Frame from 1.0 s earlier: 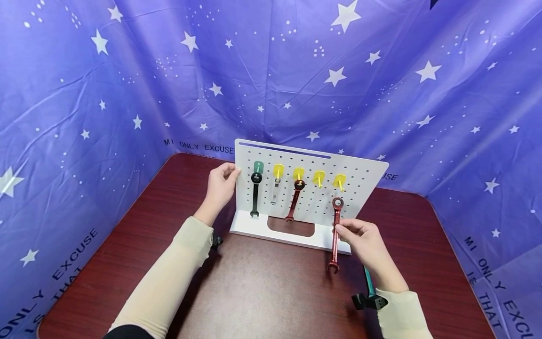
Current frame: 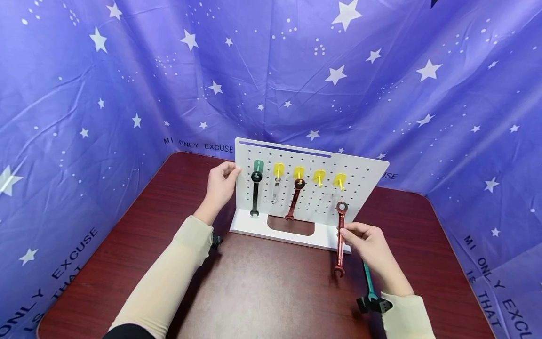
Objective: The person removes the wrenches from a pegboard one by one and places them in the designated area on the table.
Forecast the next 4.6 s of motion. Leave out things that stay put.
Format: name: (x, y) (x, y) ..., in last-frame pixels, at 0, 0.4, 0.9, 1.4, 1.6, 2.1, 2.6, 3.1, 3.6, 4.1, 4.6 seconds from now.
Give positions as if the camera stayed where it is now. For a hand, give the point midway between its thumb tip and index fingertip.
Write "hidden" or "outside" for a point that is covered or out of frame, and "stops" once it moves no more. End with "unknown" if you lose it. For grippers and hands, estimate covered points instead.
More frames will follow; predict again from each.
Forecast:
red combination wrench: (340, 239) (343, 241) (345, 242) (346, 244) (348, 245) (349, 247) (353, 250) (356, 253) (359, 256) (364, 258) (369, 262)
right hand: (345, 232) (348, 234) (350, 236) (352, 236) (352, 236) (354, 239) (358, 241) (361, 243) (364, 245) (369, 249) (374, 251)

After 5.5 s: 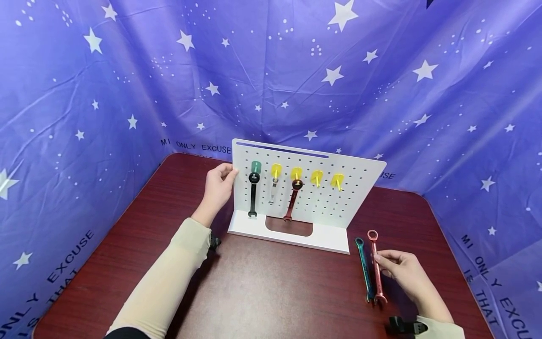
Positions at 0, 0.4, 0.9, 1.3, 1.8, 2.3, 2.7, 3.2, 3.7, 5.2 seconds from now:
right hand: (380, 257) (381, 258) (382, 260) (382, 262) (382, 265) (383, 266) (381, 267) (382, 267) (386, 265) (367, 240)

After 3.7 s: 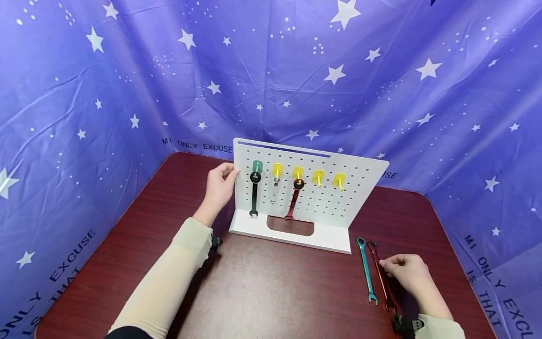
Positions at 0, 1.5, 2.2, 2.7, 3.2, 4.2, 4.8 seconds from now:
right hand: (388, 265) (369, 240) (352, 236) (339, 232) (329, 225) (313, 214) (308, 208)

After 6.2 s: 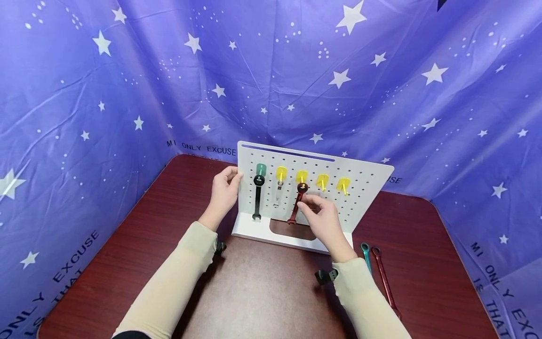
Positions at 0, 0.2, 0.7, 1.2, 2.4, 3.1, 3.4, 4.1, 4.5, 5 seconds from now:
red combination wrench: (297, 204) (297, 204) (298, 207) (298, 214) (298, 221) (299, 220) (299, 219) (300, 219) (302, 220) (304, 223)
right hand: (302, 202) (303, 201) (304, 204) (304, 208) (304, 211) (304, 210) (304, 210) (305, 209) (306, 211) (309, 214)

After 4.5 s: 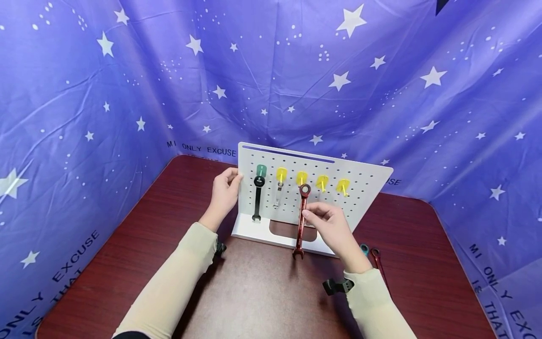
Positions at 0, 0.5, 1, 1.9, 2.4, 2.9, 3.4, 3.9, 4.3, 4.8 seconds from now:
red combination wrench: (302, 220) (304, 223) (308, 227) (314, 230) (317, 232) (320, 234) (325, 236) (327, 238) (330, 241) (334, 244)
right hand: (306, 212) (309, 215) (313, 219) (320, 222) (322, 224) (326, 226) (330, 227) (333, 230) (336, 233) (339, 235)

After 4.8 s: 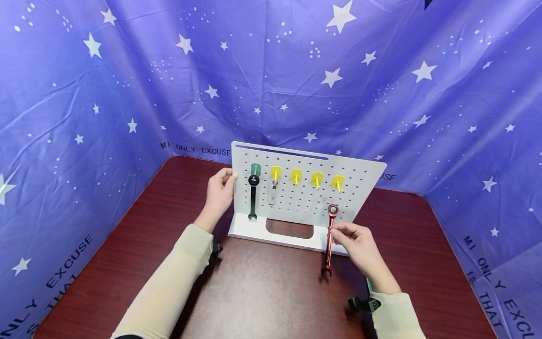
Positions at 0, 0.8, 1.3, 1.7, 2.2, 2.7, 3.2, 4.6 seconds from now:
red combination wrench: (329, 241) (337, 243) (340, 246) (345, 248) (351, 250) (357, 253) (363, 258) (386, 268)
right hand: (335, 232) (343, 234) (346, 236) (352, 239) (358, 240) (364, 243) (370, 246) (390, 256)

